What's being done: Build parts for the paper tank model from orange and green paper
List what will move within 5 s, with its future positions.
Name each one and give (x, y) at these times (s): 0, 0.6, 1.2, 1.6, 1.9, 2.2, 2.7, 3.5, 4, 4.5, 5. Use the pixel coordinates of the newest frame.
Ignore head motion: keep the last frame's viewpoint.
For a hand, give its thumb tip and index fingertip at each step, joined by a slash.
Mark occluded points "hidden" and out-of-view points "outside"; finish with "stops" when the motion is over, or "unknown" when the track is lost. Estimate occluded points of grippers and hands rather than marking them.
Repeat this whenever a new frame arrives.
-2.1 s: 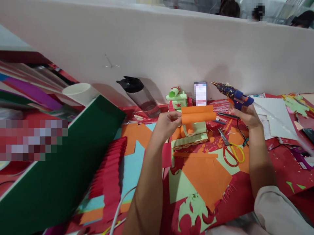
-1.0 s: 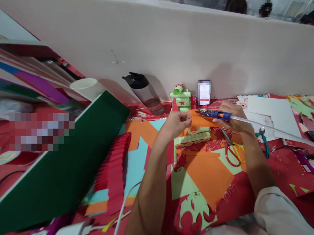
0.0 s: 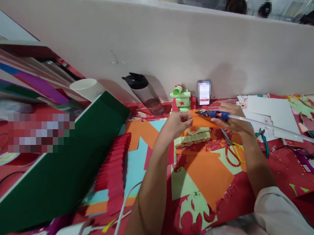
long orange paper tube: (202, 120) (203, 118) (201, 115) (201, 115) (201, 114) (199, 114) (201, 114) stops
blue hot glue gun: (214, 115) (218, 114) (222, 111) (223, 111) (223, 110) (228, 109) (225, 110) (228, 109) (228, 109) (231, 107) (230, 107)
left hand: (192, 123)/(191, 125) (193, 121)/(191, 123) (191, 119)/(187, 121) (189, 119)/(187, 121) (188, 119)/(187, 121) (185, 118)/(186, 119) (188, 119)/(187, 120) (187, 117)/(187, 120) (188, 119)/(187, 120) (187, 118)/(186, 120) (189, 119)/(189, 120)
right hand: (210, 119)/(219, 119) (213, 117)/(222, 119) (218, 114)/(230, 116) (219, 114)/(229, 115) (219, 113)/(230, 115) (224, 111)/(233, 115) (221, 112)/(232, 115) (224, 111)/(232, 114) (224, 111)/(231, 114) (226, 109)/(235, 112) (225, 109)/(234, 113)

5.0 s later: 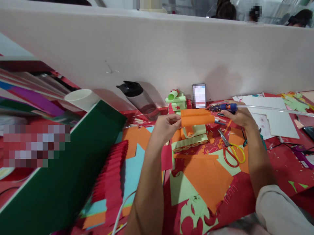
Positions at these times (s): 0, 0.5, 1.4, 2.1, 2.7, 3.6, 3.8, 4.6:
long orange paper tube: (197, 117) (204, 121) (206, 121) (205, 121) (203, 119) (204, 121) (204, 121) (201, 119)
blue hot glue gun: (225, 108) (218, 111) (222, 109) (219, 110) (229, 107) (215, 112) (216, 112) (219, 111)
left hand: (184, 122)/(185, 123) (191, 124)/(189, 128) (192, 124)/(190, 127) (192, 124)/(190, 128) (190, 124)/(187, 126) (191, 125)/(189, 127) (191, 124)/(189, 127) (191, 124)/(189, 125)
right hand: (220, 111)/(229, 114) (215, 113)/(225, 116) (218, 112)/(221, 112) (215, 113)/(223, 116) (224, 110)/(226, 113) (210, 114)/(222, 116) (211, 115)/(220, 116) (215, 114)/(222, 117)

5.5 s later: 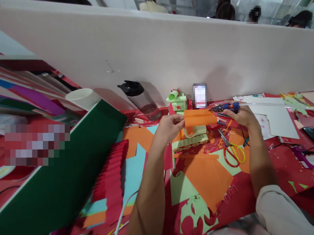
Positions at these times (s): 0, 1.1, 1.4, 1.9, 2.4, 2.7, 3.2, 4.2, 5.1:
long orange paper tube: (200, 118) (206, 122) (205, 121) (205, 120) (201, 118) (193, 111) (187, 109) (199, 114) (205, 119)
blue hot glue gun: (227, 107) (213, 113) (226, 107) (216, 111) (225, 106) (243, 97) (232, 109) (226, 121) hidden
left hand: (189, 122)/(187, 124) (191, 125)/(190, 128) (192, 124)/(190, 128) (192, 124)/(189, 128) (188, 123)/(188, 124) (179, 120)/(179, 121) (175, 117)/(176, 117) (186, 121)/(184, 122) (193, 124)/(191, 125)
right hand: (223, 110)/(227, 113) (209, 115)/(219, 117) (221, 110)/(228, 116) (212, 114)/(222, 116) (223, 108)/(229, 114) (236, 110)/(241, 108) (230, 116)/(233, 118) (219, 115)/(215, 110) (210, 122)/(207, 119)

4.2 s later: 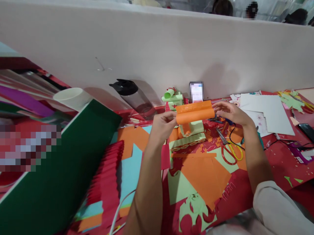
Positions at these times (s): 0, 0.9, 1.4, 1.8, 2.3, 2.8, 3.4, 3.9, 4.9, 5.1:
long orange paper tube: (195, 112) (202, 117) (201, 119) (199, 122) (198, 124) (199, 125) (199, 125) (198, 124) (189, 118) (188, 119)
left hand: (182, 120)/(181, 121) (190, 123)/(187, 124) (193, 126)/(192, 123) (195, 128)/(195, 126) (197, 130)/(196, 123) (197, 129)/(196, 122) (196, 128)/(196, 120) (193, 127)/(197, 120) (172, 119)/(175, 117) (173, 117)/(175, 113)
right hand: (216, 113)/(212, 108) (207, 120)/(203, 118) (206, 122)/(200, 118) (205, 123)/(197, 120) (206, 123)/(197, 119) (205, 123)/(198, 120) (207, 121)/(204, 119) (209, 115)/(208, 114) (203, 117)/(199, 112) (201, 120)/(196, 116)

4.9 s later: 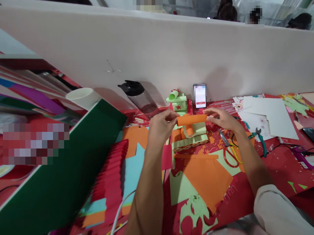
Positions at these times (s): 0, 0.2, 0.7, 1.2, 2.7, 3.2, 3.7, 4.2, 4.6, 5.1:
long orange paper tube: (192, 119) (191, 120) (192, 120) (190, 120) (199, 119) (216, 116) (230, 150) (218, 159) (214, 159) (214, 159)
light green paper sheet: (181, 187) (181, 187) (181, 187) (181, 187) (181, 187) (181, 187) (181, 187) (181, 187) (188, 180) hidden
left hand: (176, 120)/(179, 118) (177, 118)/(179, 114) (183, 116)/(181, 109) (184, 119)/(183, 115) (201, 123)/(197, 127) (193, 121)/(190, 125) (200, 139)/(197, 142) (189, 183)/(186, 165) (188, 176)/(186, 162) unknown
right hand: (206, 118)/(202, 114) (203, 122)/(199, 117) (202, 122)/(198, 118) (202, 124)/(198, 117) (203, 114)/(205, 112) (222, 104)/(224, 98) (228, 133)/(228, 126) (218, 151)/(214, 145) (201, 178)/(194, 168) (204, 184)/(195, 167)

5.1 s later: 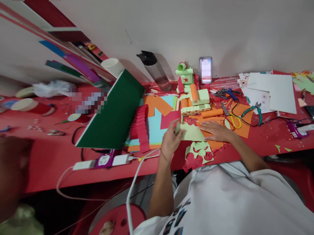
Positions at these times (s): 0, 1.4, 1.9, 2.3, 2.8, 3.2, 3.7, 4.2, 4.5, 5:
long orange paper tube: (212, 113) (212, 113) (218, 113) (213, 112) (191, 106) (184, 105) (179, 104) (194, 113) (197, 117) (197, 119)
light green paper sheet: hidden (219, 141) (250, 139) (235, 141) (220, 143) (214, 141) (210, 140) (213, 149) stops
right hand: (204, 140)/(197, 128) (218, 122)/(214, 112) (247, 105)/(243, 99) unknown

